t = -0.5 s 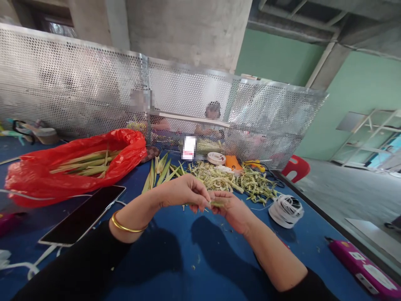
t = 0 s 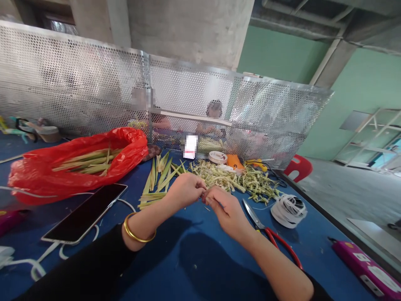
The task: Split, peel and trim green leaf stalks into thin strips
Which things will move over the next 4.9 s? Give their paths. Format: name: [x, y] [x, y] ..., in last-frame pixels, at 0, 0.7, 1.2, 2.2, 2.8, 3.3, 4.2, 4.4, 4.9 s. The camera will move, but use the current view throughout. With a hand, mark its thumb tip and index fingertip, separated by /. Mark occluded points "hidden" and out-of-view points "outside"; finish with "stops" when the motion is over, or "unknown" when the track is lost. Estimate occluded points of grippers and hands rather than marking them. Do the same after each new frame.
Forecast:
bunch of long green leaves: [154, 199] [193, 202] [186, 248] outside outside outside outside outside outside
left hand: [201, 191]/[205, 198] [213, 187]/[213, 188] [212, 201]/[213, 206] [194, 231]/[198, 232] [183, 226]/[183, 232] [184, 227]/[180, 231] [196, 235]/[197, 231] [195, 237]/[199, 233] [200, 235]/[198, 236]
right hand: [209, 198]/[206, 207] [219, 188]/[216, 197] [217, 197]/[215, 206] [207, 224]/[205, 235] [206, 239]/[205, 252] [204, 242]/[204, 252] [205, 229]/[207, 241] [205, 221]/[207, 233] [205, 217]/[201, 220]

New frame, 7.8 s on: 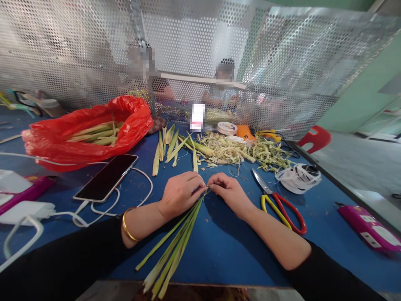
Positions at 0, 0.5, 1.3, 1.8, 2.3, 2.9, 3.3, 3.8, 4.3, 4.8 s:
left hand: [206, 188]/[203, 190] [204, 188]/[203, 190] [198, 184]/[193, 188] [205, 183]/[201, 187] [206, 185]/[200, 189] [208, 190]/[207, 194] [212, 196]/[209, 198] [210, 193]/[208, 194] [208, 188]/[209, 188] [207, 189]/[206, 187]
right hand: [210, 186]/[209, 187] [212, 188]/[208, 178] [210, 187]/[214, 195] [207, 189]/[213, 197] [208, 190]/[213, 200] [207, 186]/[210, 194] [213, 183]/[207, 175] [210, 199]/[206, 197] [213, 187]/[214, 189] [213, 187]/[210, 188]

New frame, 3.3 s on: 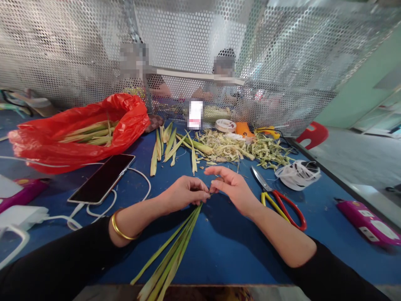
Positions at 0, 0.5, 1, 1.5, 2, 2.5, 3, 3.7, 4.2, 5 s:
bunch of long green leaves: [175, 248] [176, 248] [176, 243] [175, 242] [175, 241] [171, 240] [173, 238] [171, 235] [175, 225] [174, 232]
left hand: [211, 196]/[209, 198] [209, 192]/[208, 194] [207, 187]/[208, 187] [206, 189]/[205, 186] [200, 186]/[206, 181] [202, 186]/[208, 184] [202, 185]/[206, 184] [193, 182]/[199, 178] [189, 182]/[195, 188] [200, 173]/[199, 187]
right hand: [212, 183]/[207, 174] [209, 198]/[205, 196] [212, 186]/[213, 188] [212, 187]/[209, 187] [209, 191]/[203, 181] [204, 189]/[201, 187] [208, 185]/[207, 188] [220, 201]/[218, 202] [219, 183]/[220, 186] [212, 185]/[214, 192]

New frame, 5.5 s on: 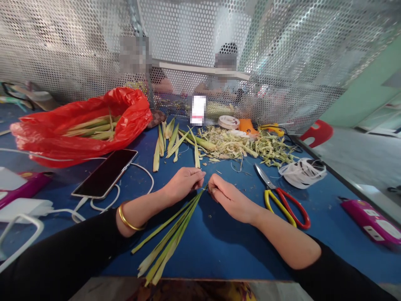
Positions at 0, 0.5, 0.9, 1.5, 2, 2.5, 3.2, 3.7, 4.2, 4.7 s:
bunch of long green leaves: [174, 233] [180, 227] [188, 205] [204, 150] [186, 141] [183, 139] [183, 141] [189, 145] [186, 144] hidden
scissors with red and yellow handles: [278, 194] [278, 194] [278, 194] [278, 194] [269, 194] [265, 210] [225, 218] [224, 211] [242, 200] [268, 200]
left hand: [206, 173]/[202, 187] [210, 168]/[208, 179] [230, 173]/[227, 172] [219, 150]/[210, 157] [198, 139]/[195, 147] [193, 136]/[191, 145] [192, 137]/[192, 145] [192, 147]/[195, 151] [196, 142]/[193, 150] unknown
right hand: [214, 190]/[215, 195] [206, 183]/[208, 191] [244, 157]/[238, 172] [224, 196]/[213, 191] [278, 202]/[273, 191] [271, 216]/[244, 189] [236, 176]/[190, 191] [234, 168]/[191, 176] [233, 175]/[214, 179] [265, 193]/[261, 186]

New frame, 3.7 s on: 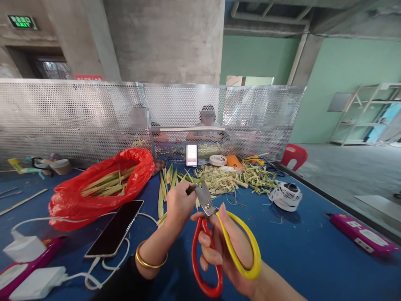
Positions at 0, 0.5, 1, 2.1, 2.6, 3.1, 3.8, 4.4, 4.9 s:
bunch of long green leaves: [190, 189] [188, 189] hidden [201, 209] [205, 215] [205, 224] [210, 219] [215, 227] [221, 227]
scissors with red and yellow handles: [217, 232] [231, 226] [261, 227] [270, 223] stops
right hand: [224, 203]/[195, 215] [225, 208]/[214, 215] [261, 221]/[257, 216] [199, 201]/[201, 208] [209, 198]/[211, 206] [201, 207]/[207, 212] [205, 200]/[206, 208] [204, 204]/[210, 212] [207, 196]/[214, 205]

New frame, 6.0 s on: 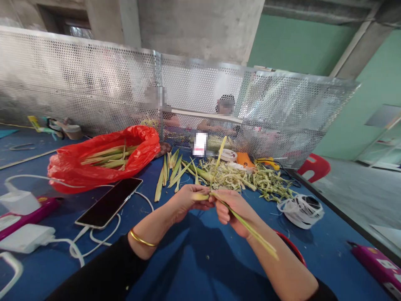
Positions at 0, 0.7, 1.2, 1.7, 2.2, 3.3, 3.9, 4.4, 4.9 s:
bunch of long green leaves: [229, 211] [216, 199] [218, 225] [229, 195] [219, 200] [196, 230] [195, 214] [204, 214] [196, 224]
left hand: [215, 190]/[213, 197] [206, 185]/[207, 188] [215, 198]/[212, 201] [209, 191]/[211, 193] [217, 200]/[218, 193] [205, 184]/[205, 188] [203, 181]/[204, 183] [205, 182]/[207, 182] [202, 180]/[207, 185]
right hand: [212, 191]/[213, 201] [220, 194]/[218, 200] [222, 187]/[219, 190] [214, 193]/[207, 194] [223, 183]/[219, 185] [202, 211]/[196, 210] [203, 205]/[201, 205] [216, 194]/[212, 197] [217, 194]/[216, 202]

